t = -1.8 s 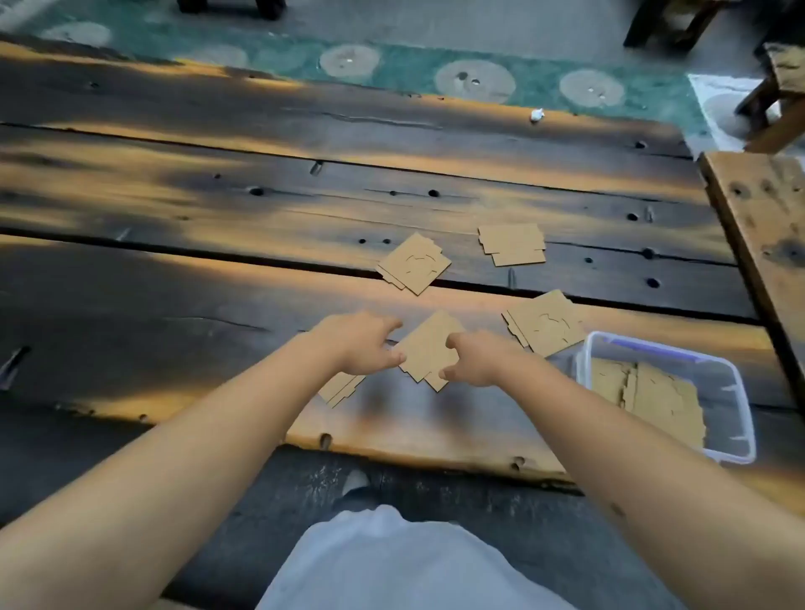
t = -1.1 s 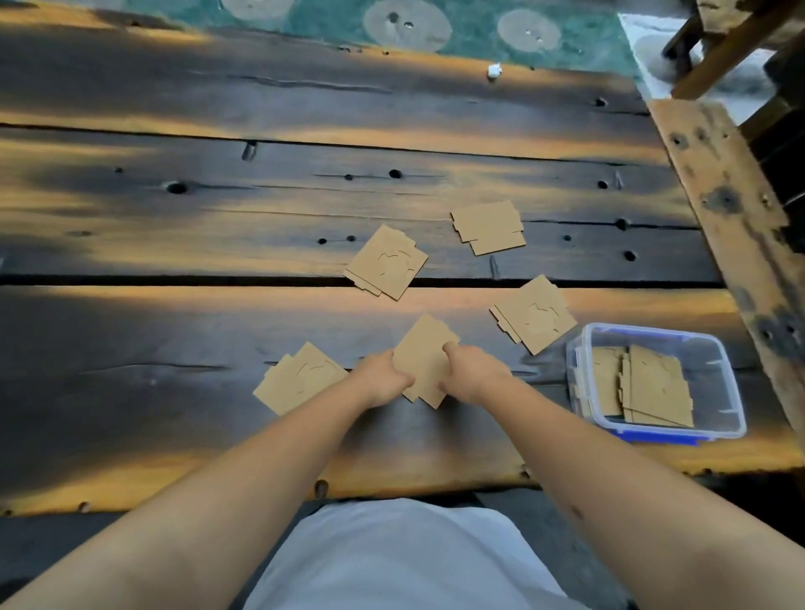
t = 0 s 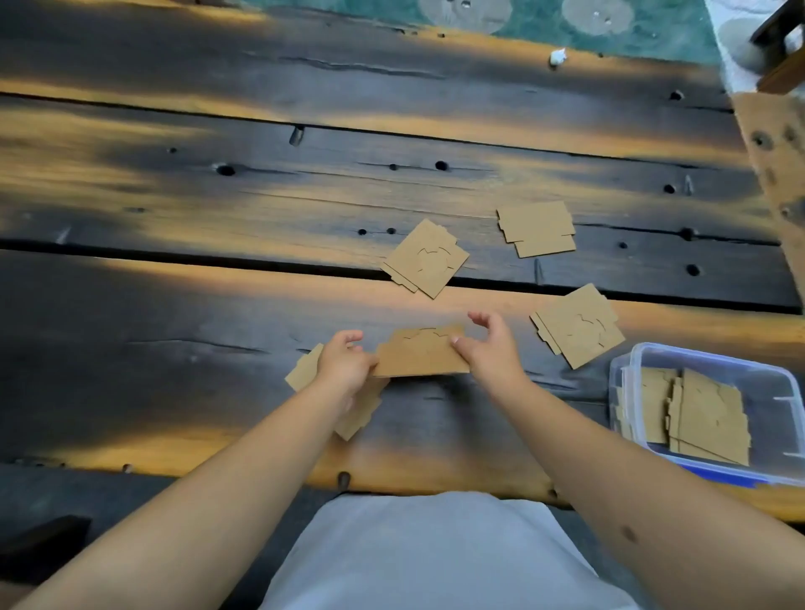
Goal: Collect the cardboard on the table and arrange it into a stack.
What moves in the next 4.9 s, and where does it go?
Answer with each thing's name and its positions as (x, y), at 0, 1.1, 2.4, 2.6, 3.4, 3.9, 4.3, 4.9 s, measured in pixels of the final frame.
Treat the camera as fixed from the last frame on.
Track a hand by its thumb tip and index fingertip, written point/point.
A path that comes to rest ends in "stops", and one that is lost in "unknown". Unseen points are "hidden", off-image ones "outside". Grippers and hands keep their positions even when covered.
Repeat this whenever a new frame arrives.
brown cardboard piece: (420, 353) (338, 395) (418, 293) (420, 269) (429, 287) (514, 328) (553, 319) (538, 322)
brown cardboard piece: (426, 258) (426, 258) (426, 258) (427, 235) hidden hidden hidden hidden
left hand: (374, 355)/(363, 336) (325, 398)/(306, 362) (403, 289)/(390, 265) (405, 267)/(390, 245) (417, 289)/(408, 259) (504, 321)/(493, 299) (547, 312)/(532, 290) (541, 309)/(525, 292)
right hand: (452, 336)/(465, 318) (356, 394)/(379, 373) (436, 299)/(447, 293) (434, 285)/(449, 275) (436, 286)/(459, 277) (521, 331)/(553, 332) (557, 325)/(585, 335) (546, 326)/(574, 319)

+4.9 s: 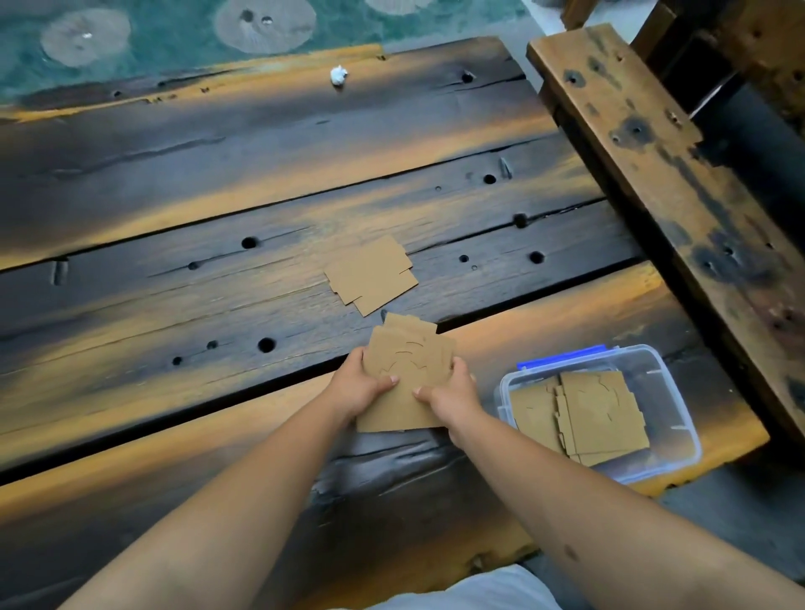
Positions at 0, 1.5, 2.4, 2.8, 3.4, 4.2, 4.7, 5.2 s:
brown cardboard piece: (405, 384) (369, 302) (315, 506) (321, 515) (324, 510) (316, 515) (309, 529) (321, 512)
brown cardboard piece: (371, 274) hidden (371, 400) hidden hidden hidden hidden hidden
left hand: (399, 374)/(381, 357) (357, 296)/(339, 281) (293, 523)/(294, 484) (299, 536)/(288, 504) (296, 534)/(289, 526) (308, 534)/(289, 488) (307, 528)/(302, 513) (300, 519)/(299, 507)
right hand: (413, 387)/(443, 360) (369, 305)/(397, 284) (402, 441)/(383, 396) (374, 485)/(348, 484) (392, 496)/(377, 460) (337, 517)/(346, 461) (317, 514)/(317, 508) (320, 483)/(315, 475)

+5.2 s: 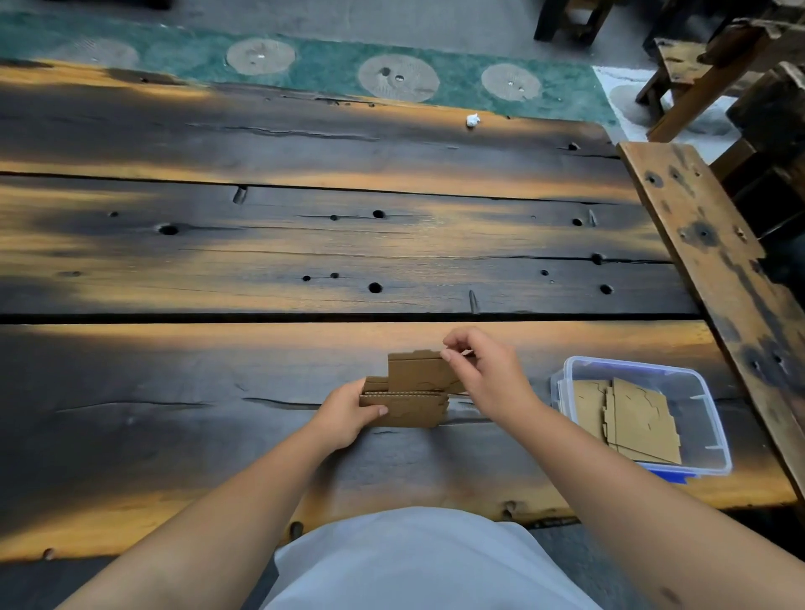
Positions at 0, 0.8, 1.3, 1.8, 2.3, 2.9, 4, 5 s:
brown cardboard piece: (405, 409) (402, 408) (394, 406) (382, 411) (398, 413) (402, 415) (408, 413) (402, 396)
left hand: (386, 410)/(391, 397) (380, 412)/(384, 399) (376, 407)/(364, 392) (376, 415)/(379, 395) (376, 418)/(384, 401) (377, 418)/(380, 409) (385, 414)/(378, 392) (379, 403)/(368, 392)
right hand: (443, 354)/(442, 346) (507, 324)/(504, 295) (417, 380)/(384, 360) (381, 397)/(374, 383) (402, 375)/(398, 369) (488, 301)/(474, 276) (472, 393)/(458, 355) (431, 402)/(435, 374)

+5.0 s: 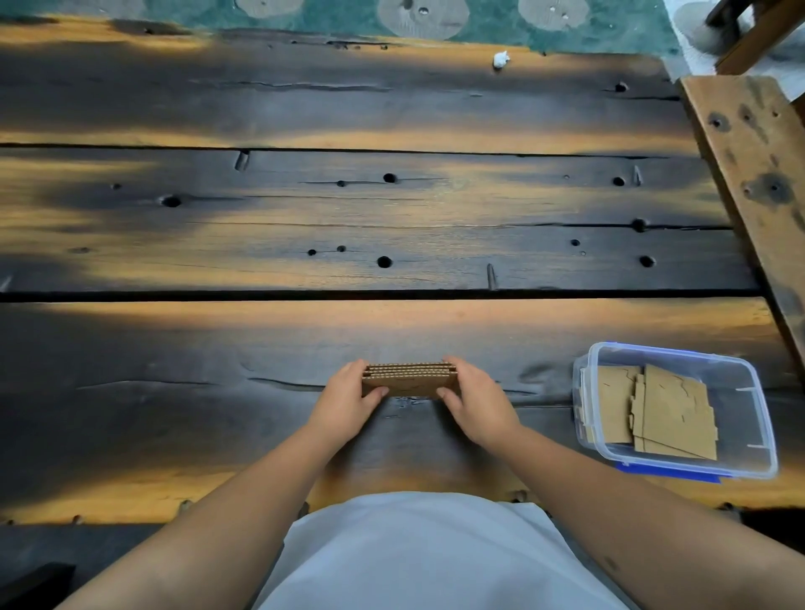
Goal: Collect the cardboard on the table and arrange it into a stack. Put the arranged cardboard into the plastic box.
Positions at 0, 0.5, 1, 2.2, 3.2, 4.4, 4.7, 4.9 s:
brown cardboard piece: (409, 381) (408, 378) (415, 378) (600, 402) (645, 407) (620, 400) stops
left hand: (384, 388)/(373, 375) (383, 383)/(371, 367) (389, 380)/(382, 355) (577, 396)/(553, 382) (648, 410)/(611, 394) (652, 395)/(630, 349) (655, 408)/(607, 341) (635, 417)/(597, 340)
right hand: (438, 388)/(445, 357) (436, 382)/(442, 379) (446, 376)/(451, 355) (636, 413)/(638, 400) (684, 412)/(687, 410) (666, 405)/(702, 359) (656, 415)/(676, 350) (639, 424)/(652, 355)

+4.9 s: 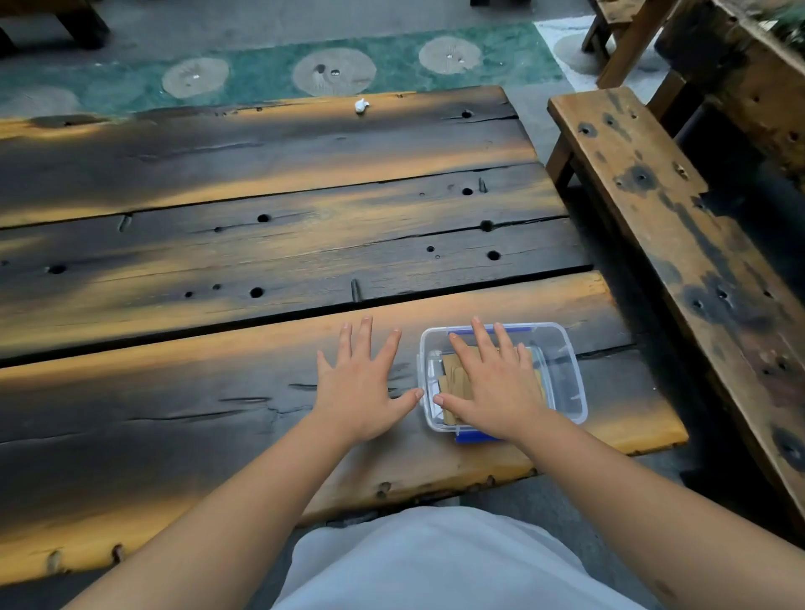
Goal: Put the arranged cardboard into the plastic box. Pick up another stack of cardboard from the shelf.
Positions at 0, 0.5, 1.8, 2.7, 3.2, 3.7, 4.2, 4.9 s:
left hand: (420, 386)/(394, 326) (397, 387)/(395, 318) outside unknown
right hand: (434, 393)/(454, 331) (411, 405)/(453, 342) outside unknown

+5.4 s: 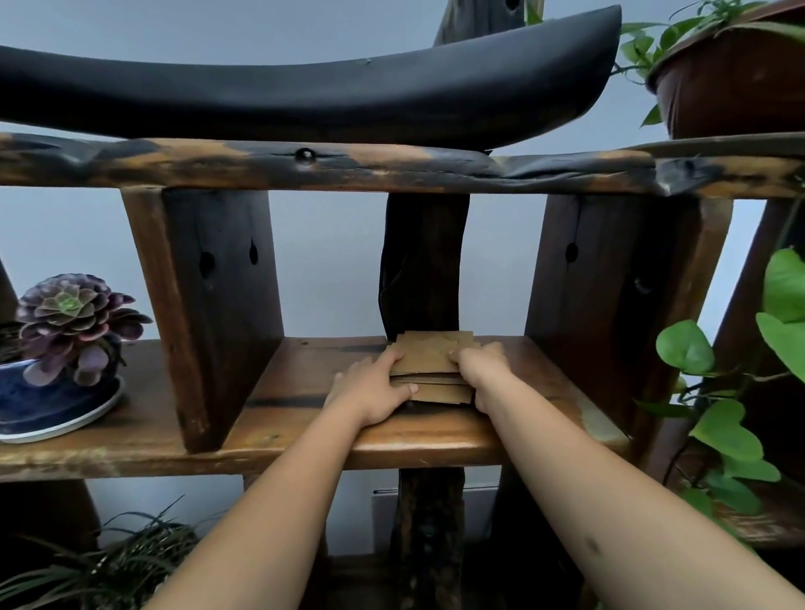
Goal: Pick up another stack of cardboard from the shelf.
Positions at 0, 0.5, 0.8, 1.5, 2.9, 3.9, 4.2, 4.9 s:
stack of brown cardboard: (431, 365) (429, 351) (417, 340) (416, 354) (413, 356) (429, 430) (428, 456) outside
left hand: (416, 383)/(400, 350) (420, 383)/(396, 342) (403, 351)/(354, 311) (403, 351)/(381, 314) (398, 364)/(382, 346) (422, 472)/(399, 427) (416, 527)/(394, 468) outside
right hand: (453, 354)/(483, 351) (442, 361)/(456, 346) (435, 365)/(462, 317) (428, 350)/(455, 320) (425, 370)/(453, 333) (472, 477)/(471, 434) (480, 523)/(480, 468) outside

